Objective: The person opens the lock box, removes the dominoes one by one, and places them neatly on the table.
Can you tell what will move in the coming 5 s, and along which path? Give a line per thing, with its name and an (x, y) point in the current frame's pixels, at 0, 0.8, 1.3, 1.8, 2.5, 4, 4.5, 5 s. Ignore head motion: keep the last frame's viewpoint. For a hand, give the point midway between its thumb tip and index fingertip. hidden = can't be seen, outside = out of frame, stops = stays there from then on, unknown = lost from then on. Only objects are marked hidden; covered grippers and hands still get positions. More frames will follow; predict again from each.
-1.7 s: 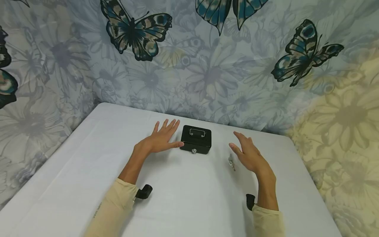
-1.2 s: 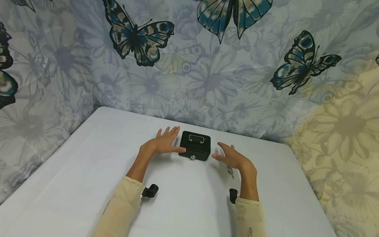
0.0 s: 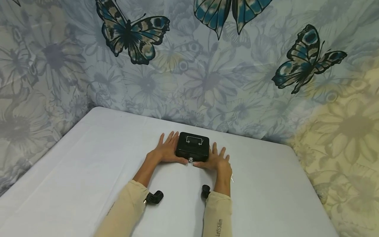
left hand: (188, 148) (189, 144) (190, 142) stops

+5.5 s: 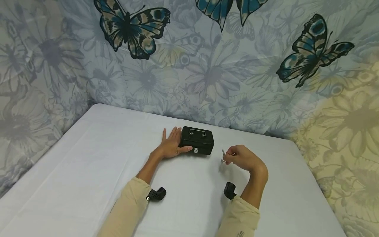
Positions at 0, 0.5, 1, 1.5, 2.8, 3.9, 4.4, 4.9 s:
bunch of small silver keys: (224, 157) (212, 158) (204, 159) (198, 157) (195, 155) stops
right hand: (230, 161) (221, 158) (209, 162) (205, 161) (201, 155) (200, 154) (200, 157) (202, 157)

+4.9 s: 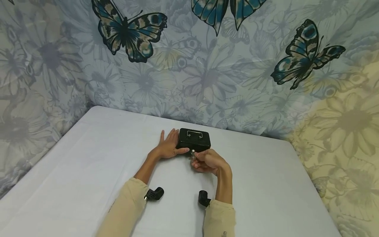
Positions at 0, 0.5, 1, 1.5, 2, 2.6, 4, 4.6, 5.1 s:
left hand: (189, 138) (189, 141) (187, 145) stops
right hand: (199, 158) (216, 144) (208, 134) (209, 145) (207, 147) (206, 147) (211, 129) (216, 121) (217, 119)

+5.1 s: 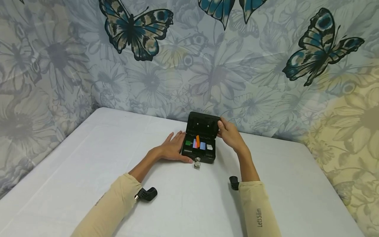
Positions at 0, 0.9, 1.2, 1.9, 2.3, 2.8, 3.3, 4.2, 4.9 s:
white domino: (210, 147) (210, 147) (210, 147) (210, 147) (209, 145) (210, 144) (210, 143) (220, 137) (231, 150)
right hand: (225, 118) (225, 123) (224, 130) (216, 140) (215, 145) (215, 145) (215, 145) (223, 135) (234, 146)

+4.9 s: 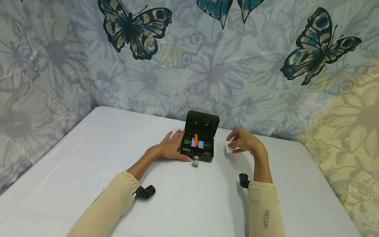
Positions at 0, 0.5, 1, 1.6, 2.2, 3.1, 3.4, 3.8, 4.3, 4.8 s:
white domino: (229, 148) (229, 154) stops
right hand: (233, 144) (234, 154) (233, 155) (234, 155) (234, 155) (231, 149) (223, 140) (209, 137) (198, 138) (199, 138)

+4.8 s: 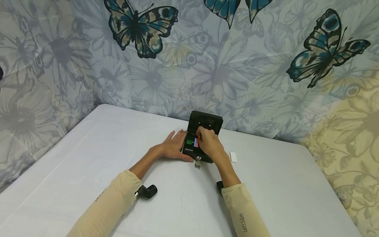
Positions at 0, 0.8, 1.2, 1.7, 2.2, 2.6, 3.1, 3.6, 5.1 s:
orange domino: (200, 138) (206, 134) (212, 133) (230, 138) (241, 153) (239, 157) stops
right hand: (202, 139) (212, 132) (218, 131) (236, 136) (247, 152) (247, 156) (246, 156) (245, 156) (224, 142)

